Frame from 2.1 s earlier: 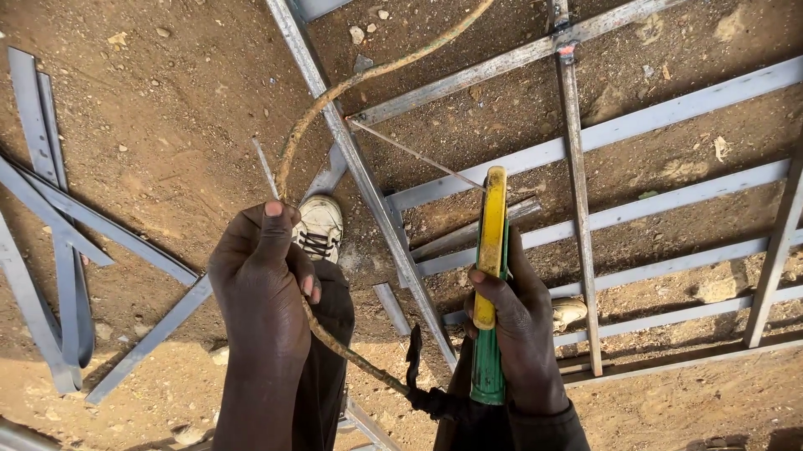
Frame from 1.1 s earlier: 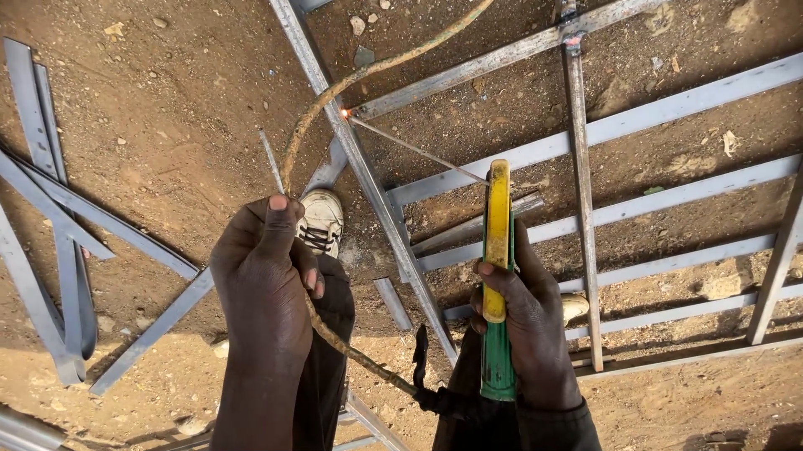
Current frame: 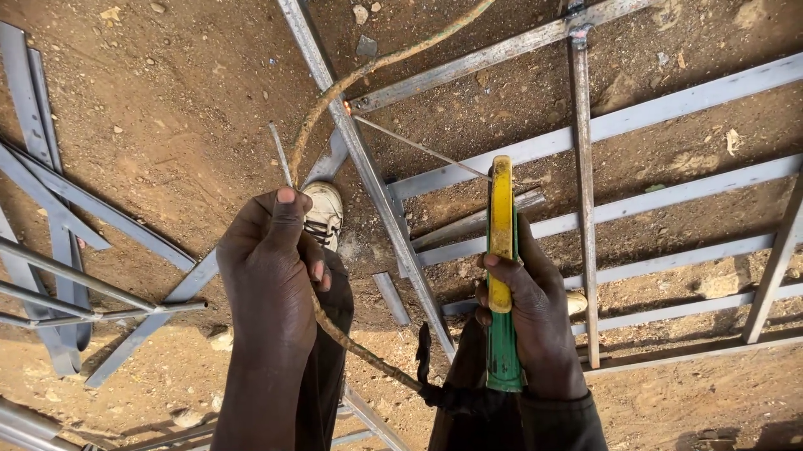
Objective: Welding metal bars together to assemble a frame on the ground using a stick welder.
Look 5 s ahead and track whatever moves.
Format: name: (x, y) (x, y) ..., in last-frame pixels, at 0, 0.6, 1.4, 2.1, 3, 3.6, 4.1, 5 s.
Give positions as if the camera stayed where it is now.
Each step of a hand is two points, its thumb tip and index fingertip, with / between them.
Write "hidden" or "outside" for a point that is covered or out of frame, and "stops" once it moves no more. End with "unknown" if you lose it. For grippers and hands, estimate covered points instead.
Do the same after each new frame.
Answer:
yellow and green electrode holder with rod: (503, 273) (511, 275) (512, 271) (508, 265) (502, 263) (489, 263) (491, 264) (494, 269)
right hand: (488, 263)/(507, 204) (499, 263)/(520, 209) (501, 262)/(522, 205) (497, 253)/(518, 200) (491, 253)/(512, 198) (475, 254)/(502, 201) (477, 254)/(505, 201) (480, 259)/(507, 208)

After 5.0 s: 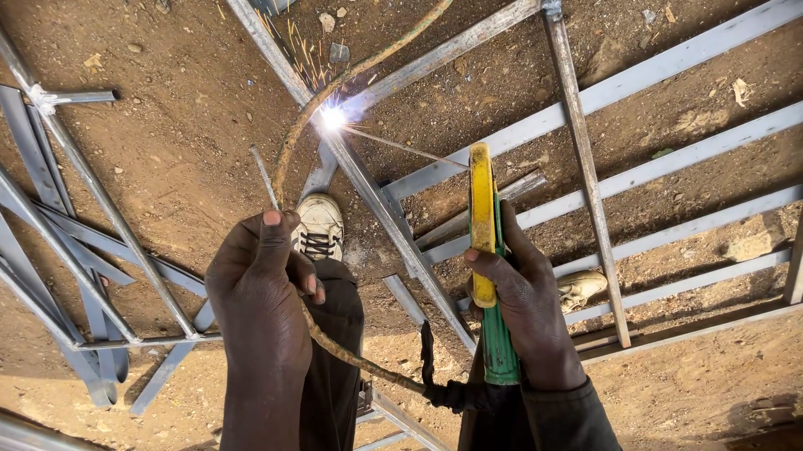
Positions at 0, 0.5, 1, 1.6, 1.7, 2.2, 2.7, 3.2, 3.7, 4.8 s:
yellow and green electrode holder with rod: (489, 264) (494, 264) (495, 259) (474, 260) (474, 259) (474, 259) (470, 259) (471, 259) (476, 261) (477, 264)
right hand: (471, 256)/(497, 199) (477, 256)/(500, 197) (480, 253)/(505, 192) (456, 255)/(488, 195) (455, 253)/(487, 194) (454, 254)/(487, 191) (451, 255)/(486, 193) (454, 254)/(487, 194) (455, 258)/(492, 194) (459, 260)/(488, 197)

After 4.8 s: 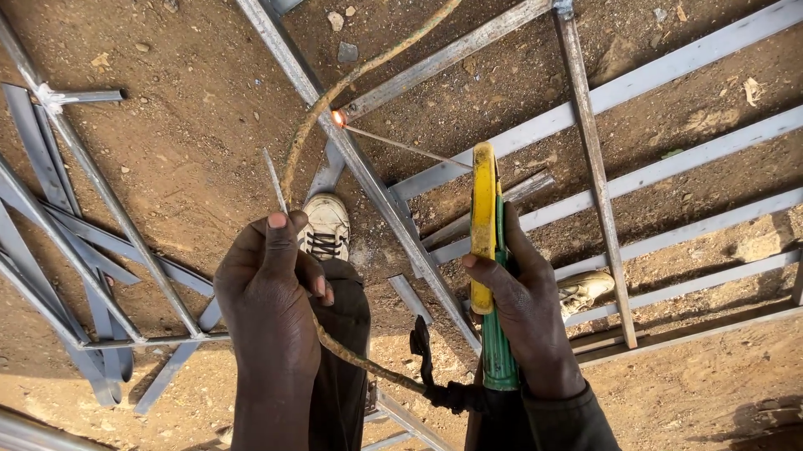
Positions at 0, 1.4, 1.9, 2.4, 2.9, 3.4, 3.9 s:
yellow and green electrode holder with rod: (488, 266) (483, 265) (479, 260) (473, 259) (486, 266) (483, 266) (493, 266)
left hand: (279, 218)/(305, 225) (273, 218)/(310, 226) (275, 220)/(306, 227) (275, 214)/(306, 224) (289, 212)/(311, 232) (285, 212)/(309, 241) (286, 213)/(311, 229)
right hand: (471, 262)/(498, 198) (465, 260)/(502, 201) (459, 257)/(490, 191) (451, 255)/(487, 190) (468, 262)/(498, 200) (463, 260)/(496, 199) (476, 262)/(513, 195)

